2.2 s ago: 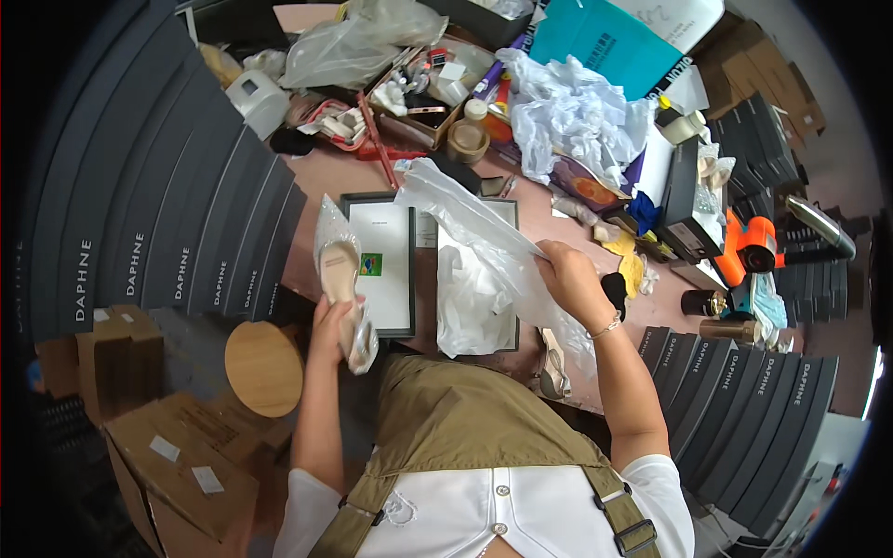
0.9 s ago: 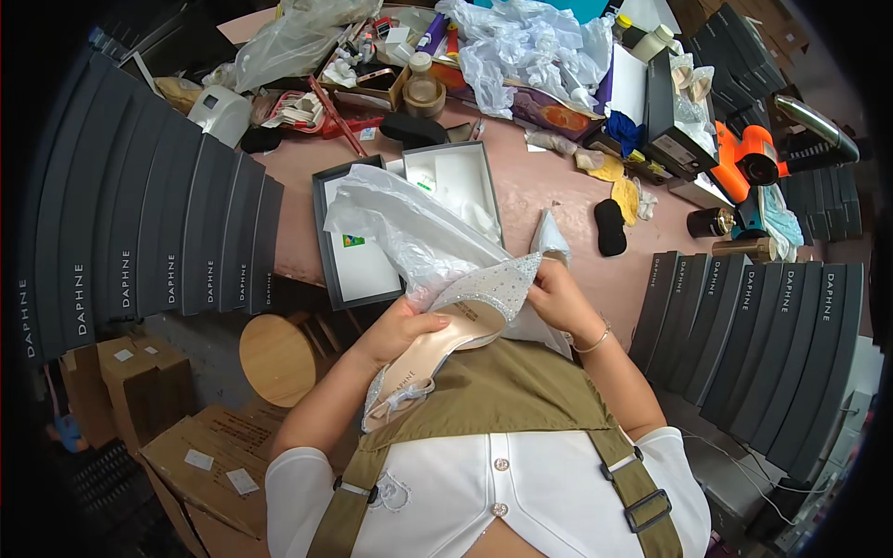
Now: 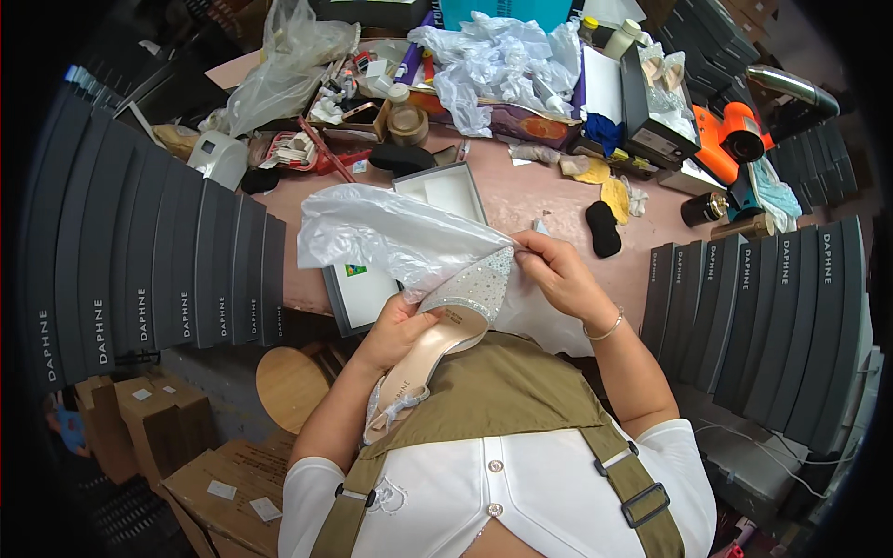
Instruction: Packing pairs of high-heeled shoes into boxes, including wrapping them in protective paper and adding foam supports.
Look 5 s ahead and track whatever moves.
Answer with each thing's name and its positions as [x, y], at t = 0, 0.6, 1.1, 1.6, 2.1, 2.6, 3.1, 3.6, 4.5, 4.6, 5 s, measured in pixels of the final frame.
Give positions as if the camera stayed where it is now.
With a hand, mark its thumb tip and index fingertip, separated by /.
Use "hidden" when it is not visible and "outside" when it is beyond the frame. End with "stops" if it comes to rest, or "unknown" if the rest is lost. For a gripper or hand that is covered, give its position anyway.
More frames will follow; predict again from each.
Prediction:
silver high-heeled shoe: [441, 335] [411, 340] [419, 350] [403, 342] [460, 302] [454, 303] [448, 307] [472, 331] [404, 333] [384, 318] [585, 291]
translucent wrapping paper: [419, 244] [468, 242] [488, 250] [463, 254] [448, 233] [443, 242] [430, 242] [433, 278] [365, 290] [353, 287] [590, 221]
white fabric shoe bag: [462, 229] [462, 229] [462, 229] [462, 229] [462, 229] [462, 229] [462, 229] [462, 229] [462, 229] [462, 229] [449, 255]
left hand: [443, 312]/[455, 281] [419, 265]/[416, 230] [438, 274]/[433, 234] [416, 272]/[415, 229] [424, 261]/[425, 238] [429, 261]/[416, 221] [429, 269]/[416, 225] [450, 309]/[402, 277] [383, 313]/[394, 304] [376, 309]/[379, 301] [471, 294]/[479, 281]
right hand: [520, 259]/[502, 244] [457, 299]/[453, 295] [444, 312]/[442, 299] [497, 237]/[495, 229] [434, 272]/[435, 262] [436, 288]/[433, 269] [440, 261]/[446, 222] [464, 296]/[453, 263] [459, 392]/[435, 329] [436, 424]/[411, 354] [592, 386]/[591, 341]

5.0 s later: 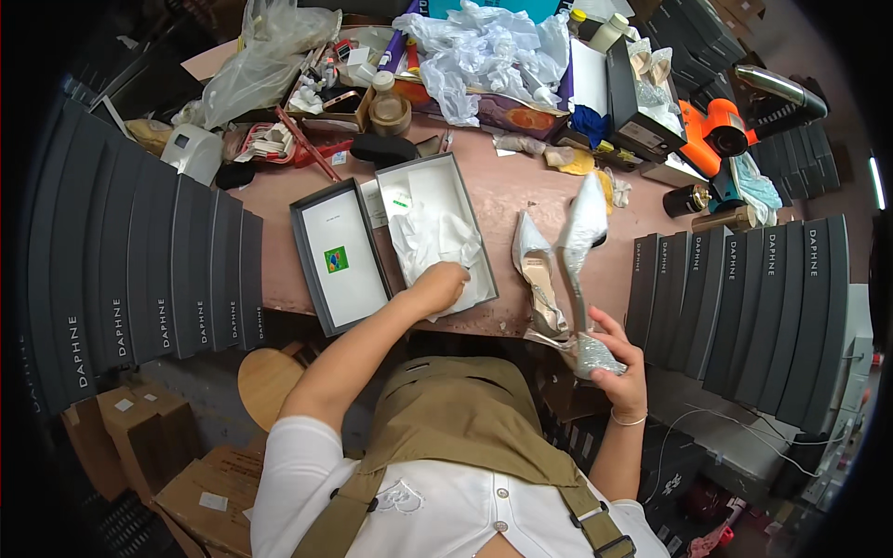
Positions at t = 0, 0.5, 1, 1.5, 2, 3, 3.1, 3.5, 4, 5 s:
silver high-heeled shoe: [580, 286] [591, 284] [649, 294] [583, 301] [556, 408] [491, 388] [485, 397] hidden hidden hidden
translucent wrapping paper: [586, 216] [590, 228] [647, 238] [558, 243] [525, 360] hidden hidden hidden hidden hidden
white fabric shoe bag: [435, 248] [432, 236] [460, 252] [401, 127] [471, 260] [451, 380] [446, 368] [427, 290] [443, 232] [376, 159]
left hand: [458, 288]/[465, 275] [450, 255]/[449, 251] [528, 313]/[518, 306] [365, 171]/[370, 161] [429, 260]/[429, 248] [416, 362]/[432, 343] [424, 411]/[443, 402] [452, 417]/[477, 409] [482, 366]/[508, 336] [413, 239]/[375, 212]
right hand: [590, 379]/[586, 334] [621, 376]/[609, 340] [682, 398]/[669, 357] [646, 379]/[604, 345] [624, 466]/[574, 435] [561, 428]/[512, 391] [524, 431]/[487, 374] [466, 344]/[455, 309] [453, 263]/[442, 239] [495, 262]/[445, 264]

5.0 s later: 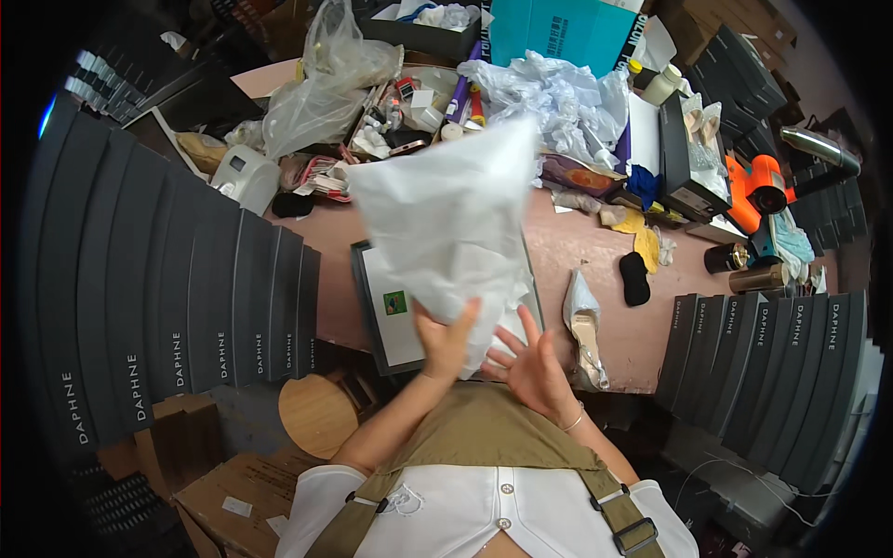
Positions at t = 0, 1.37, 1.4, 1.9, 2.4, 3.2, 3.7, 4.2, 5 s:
silver high-heeled shoe: [585, 328] [585, 328] [585, 328] [585, 328] [585, 328] [585, 328] [585, 328] [584, 335] [601, 428]
white fabric shoe bag: [449, 230] [636, 374] [635, 372] [554, 393] [496, 318] hidden hidden [481, 276] [481, 276]
white fabric shoe bag: hidden [496, 206] [497, 205] [497, 175] [510, 189] [499, 277] [471, 304] [514, 321] [493, 349]
white shoebox divider: hidden [511, 312] [511, 310] [545, 294] [532, 301] [505, 363] hidden hidden hidden
left hand: [478, 304]/[442, 274] [502, 282]/[516, 282] [505, 282]/[518, 282] [519, 264]/[524, 254] [499, 271]/[500, 269] [476, 341]/[489, 328] [409, 342]/[422, 323] [453, 333]/[450, 286] [443, 340]/[460, 317]
right hand: [553, 332]/[503, 323] [625, 398]/[639, 367] [625, 398]/[640, 368] [567, 414]/[564, 413] [481, 339]/[490, 324] [523, 309]/[522, 275] [497, 350]/[476, 339] [563, 385]/[582, 346] [623, 475]/[612, 423]

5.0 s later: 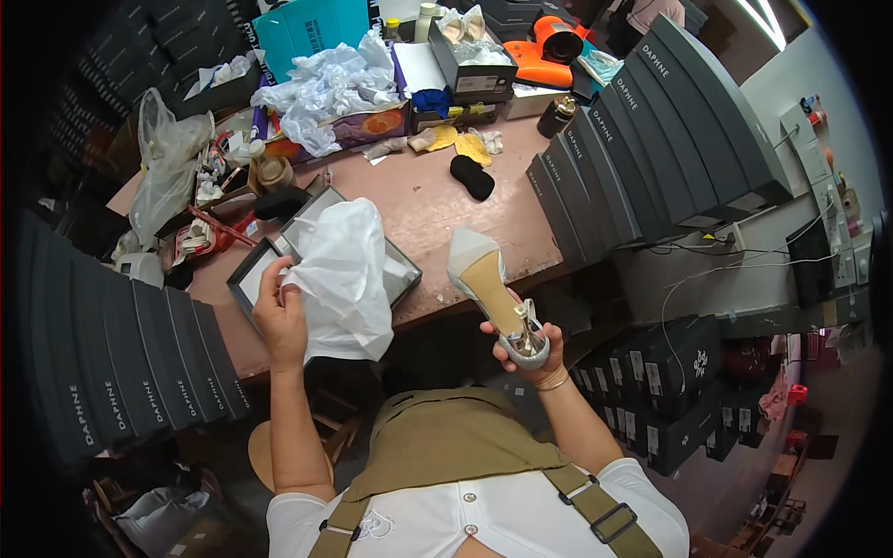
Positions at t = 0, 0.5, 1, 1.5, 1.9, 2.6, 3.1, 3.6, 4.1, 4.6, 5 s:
silver high-heeled shoe: [493, 296] [554, 335] [536, 377] [559, 375] hidden hidden hidden hidden hidden hidden hidden
white fabric shoe bag: [342, 279] [493, 376] [517, 346] [535, 343] [573, 338] [558, 397] [485, 418] [417, 420] [417, 225] [343, 256] [347, 260]
left hand: [286, 284]/[286, 256] [460, 348]/[462, 342] [503, 355]/[500, 348] [507, 350]/[507, 340] [598, 417]/[610, 406] [520, 397]/[521, 393] [408, 416]/[432, 409] [389, 460]/[386, 406] [398, 223]/[380, 207] [354, 271]/[355, 263] [360, 295]/[364, 284]
right hand: [550, 325]/[504, 288] [600, 371]/[558, 329] [563, 390]/[539, 367] [608, 378]/[563, 362] [577, 393]/[556, 381] [587, 425]/[588, 412] [529, 452]/[514, 464] [448, 410]/[403, 357] [435, 242]/[431, 236] [355, 249]/[358, 221] [347, 242]/[322, 216]

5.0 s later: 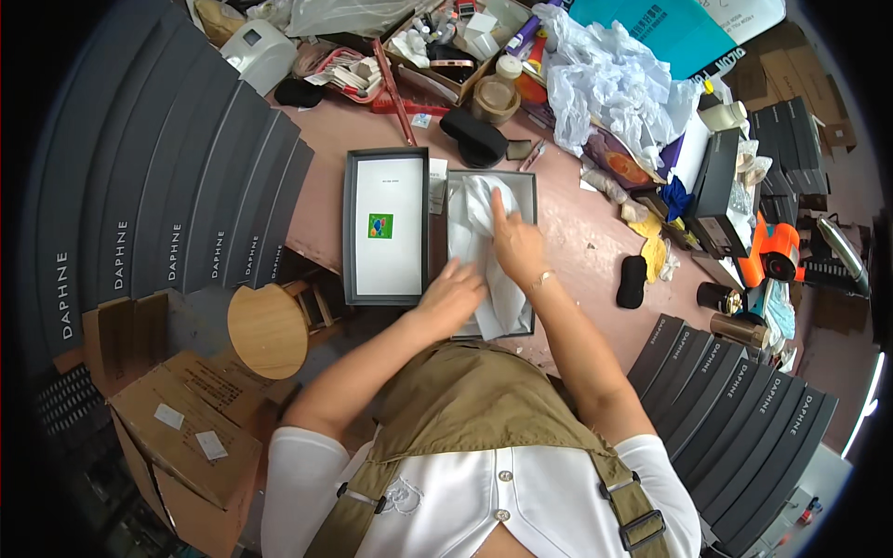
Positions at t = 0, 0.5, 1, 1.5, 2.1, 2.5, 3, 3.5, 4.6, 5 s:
white fabric shoe bag: [486, 251] [502, 265] [491, 254] [487, 255] hidden hidden hidden hidden hidden hidden
gray shoebox base: [491, 255] [491, 255] [491, 255] [488, 255] [480, 294] [456, 275] [602, 378] outside [709, 508] [710, 469]
gray shoebox lid: [386, 226] [386, 226] [386, 226] [381, 225] [493, 285] [455, 269] [586, 330] outside [708, 525] [722, 479]
left hand: [470, 298]/[481, 289] [479, 281]/[488, 273] [485, 291]/[484, 288] [419, 263]/[409, 264] [443, 313]/[430, 287] [409, 273]/[416, 272] [490, 352]/[527, 321] unknown
right hand: [501, 235]/[502, 189] [505, 213]/[477, 185] [498, 212]/[480, 184] [530, 297]/[536, 274] [525, 305]/[525, 294] [472, 294]/[490, 298] [528, 468]/[612, 436] outside [684, 541]/[697, 530] [702, 501]/[700, 485]

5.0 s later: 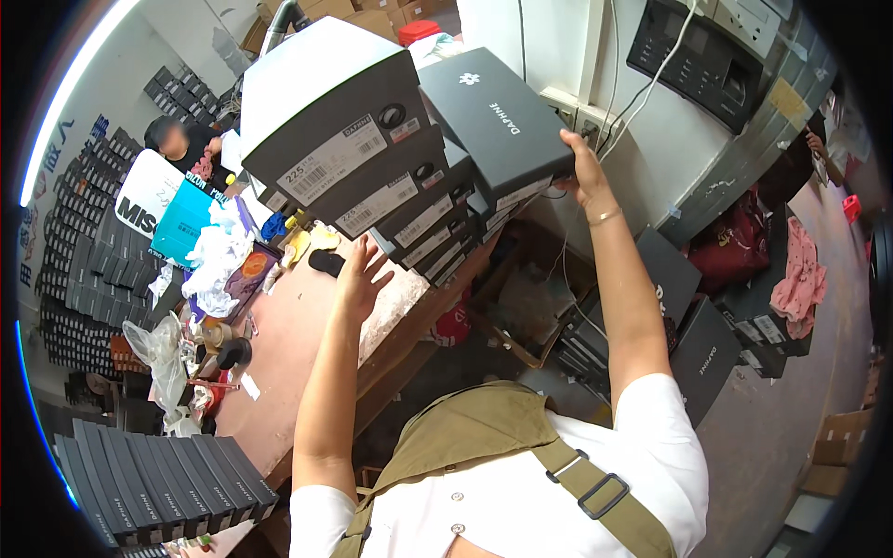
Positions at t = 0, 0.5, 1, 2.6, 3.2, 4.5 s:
gray shoebox base: [500, 139] [681, 133] [277, 358] hidden hidden [296, 391]
gray shoebox lid: [494, 119] [624, 136] [251, 365] hidden hidden [252, 328]
left hand: [358, 239]/[366, 234] [356, 329]/[343, 300] [254, 410]/[248, 387] [321, 427]/[325, 421] [228, 477]/[218, 464] [282, 420]/[272, 410]
right hand: [564, 132]/[550, 141] [708, 266]/[691, 226] [306, 373]/[307, 343] [164, 485]/[127, 484] unknown

